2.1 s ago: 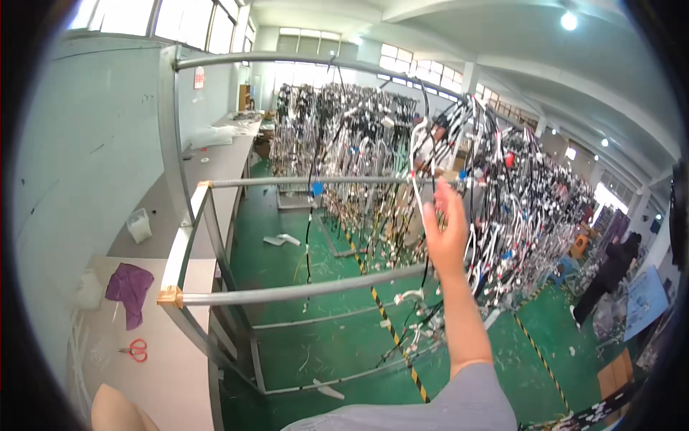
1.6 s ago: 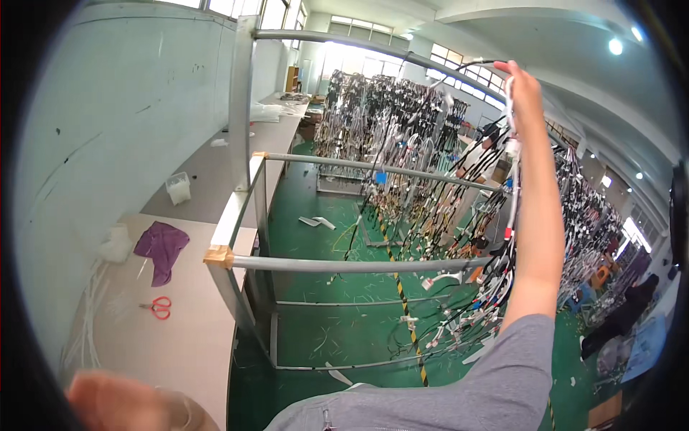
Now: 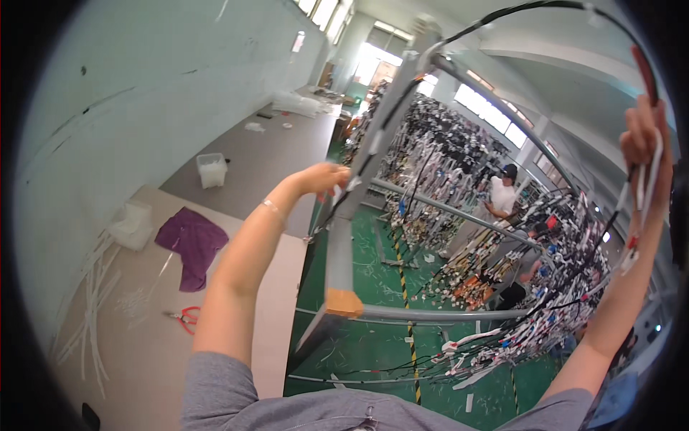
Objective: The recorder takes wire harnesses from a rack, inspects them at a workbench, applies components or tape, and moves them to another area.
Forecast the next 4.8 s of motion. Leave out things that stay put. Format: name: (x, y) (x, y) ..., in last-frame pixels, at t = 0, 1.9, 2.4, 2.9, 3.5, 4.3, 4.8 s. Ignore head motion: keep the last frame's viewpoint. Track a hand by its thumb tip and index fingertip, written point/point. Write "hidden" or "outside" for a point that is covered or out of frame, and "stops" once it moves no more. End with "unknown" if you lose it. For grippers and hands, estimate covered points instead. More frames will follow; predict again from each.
branched black wire harness with blue connector: (587, 8) hidden hidden hidden hidden outside hidden

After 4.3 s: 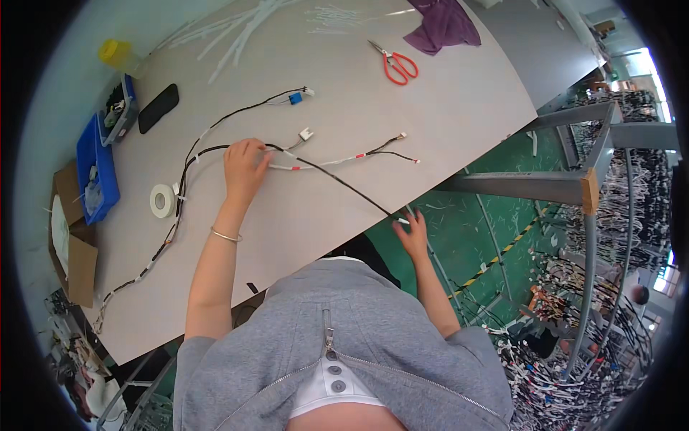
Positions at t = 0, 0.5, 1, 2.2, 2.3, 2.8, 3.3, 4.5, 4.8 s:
branched black wire harness with blue connector: (231, 147) (184, 197) (211, 176) (216, 168) (219, 165) (218, 168) (218, 168) (207, 173) (209, 175)
long translucent white plastic strip: hidden hidden hidden hidden hidden hidden (263, 17) (342, 155) (344, 162)
left hand: (273, 160)/(266, 143) (215, 215)/(223, 202) (208, 231)/(178, 232) (210, 196)/(220, 176) (231, 202)/(236, 180) (257, 187)/(251, 168) (282, 179)/(275, 159) (274, 141)/(271, 136) (275, 153)/(273, 147)
right hand: (395, 226)/(406, 213) (484, 128)/(486, 114) (422, 139)/(437, 121) (411, 127)/(410, 111) (406, 151)/(405, 134) (350, 92)/(344, 78) (266, 9)/(269, 16) (313, 209)/(306, 206) (393, 162)/(389, 154)

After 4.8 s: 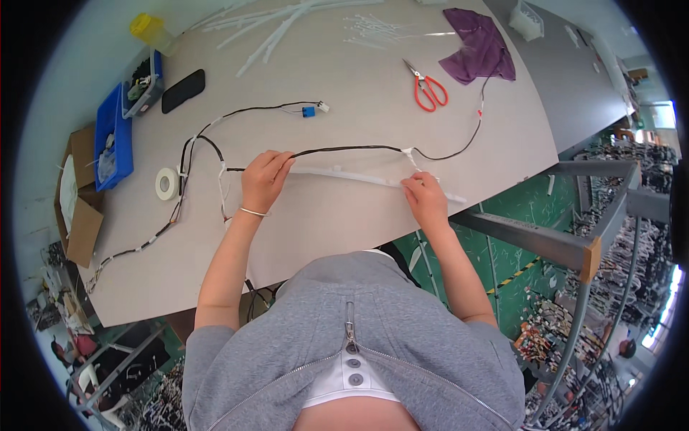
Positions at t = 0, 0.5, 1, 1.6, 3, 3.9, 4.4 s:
branched black wire harness with blue connector: (224, 168) (210, 177) (228, 189) (249, 191) (259, 181) stops
long translucent white plastic strip: (361, 178) (299, 169) (353, 167) (356, 163) (399, 158) (399, 149) (397, 146)
left hand: (292, 159)/(291, 152) (272, 161)/(272, 153) (288, 183)/(287, 175) (357, 165)/(352, 149) (404, 152)/(408, 158) (406, 148)/(409, 141) (404, 146)/(405, 139)
right hand: (409, 188)/(407, 179) (332, 175)/(327, 168) (375, 170)/(372, 161) (416, 170)/(423, 165) (426, 165)/(427, 154) (419, 158)/(419, 149) (416, 155)/(416, 147)

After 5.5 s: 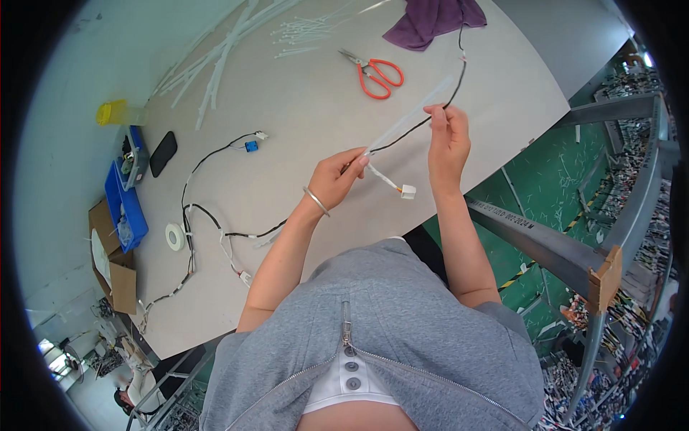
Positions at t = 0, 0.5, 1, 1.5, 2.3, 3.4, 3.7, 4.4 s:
long translucent white plastic strip: (361, 156) (357, 162) (355, 165) (355, 169) (346, 157) (349, 167) (350, 171) (357, 181)
left hand: (365, 159)/(370, 152) (359, 161)/(369, 161) (354, 167)/(365, 170) (350, 175)/(363, 172) (346, 155)/(352, 153) (347, 168)/(359, 160) (352, 175)/(360, 165) (375, 172)/(365, 152)
right hand: (439, 110)/(429, 109) (440, 85)/(442, 84) (463, 69)/(454, 70) (452, 69)/(445, 71) (349, 182)/(358, 186) (377, 167)/(373, 170) (445, 101)/(427, 87) (438, 77)/(424, 79)

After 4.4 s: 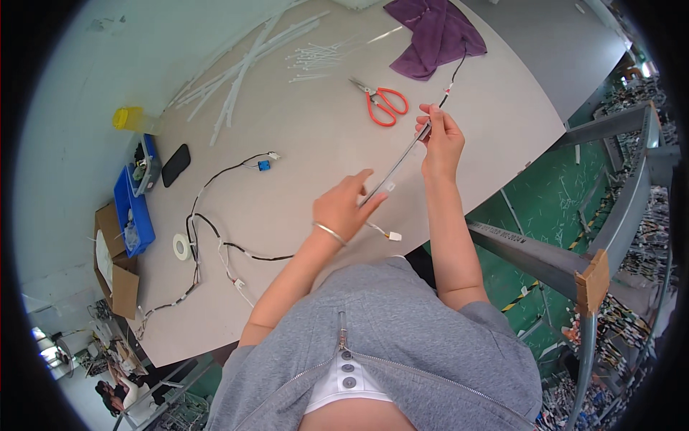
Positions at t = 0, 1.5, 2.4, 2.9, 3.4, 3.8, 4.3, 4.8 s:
long translucent white plastic strip: (362, 203) (365, 201) (365, 203) (361, 211) (368, 210) (358, 188) (357, 196) (362, 201)
small white cable tie: hidden hidden hidden hidden hidden (374, 124) (386, 191) (375, 195)
left hand: (378, 195)/(369, 176) (362, 206)/(370, 206) (371, 198)/(375, 197) (375, 201)/(377, 196) (381, 201)/(382, 198) (368, 184)/(370, 182) (365, 190)/(364, 185) (370, 199)/(374, 197)
right hand: (437, 106)/(424, 107) (476, 116)/(463, 112) (382, 191)/(385, 195) (398, 166)/(405, 162) (326, 64)/(323, 60) (376, 129)/(379, 127) (402, 193)/(401, 189) (380, 204)/(383, 199)

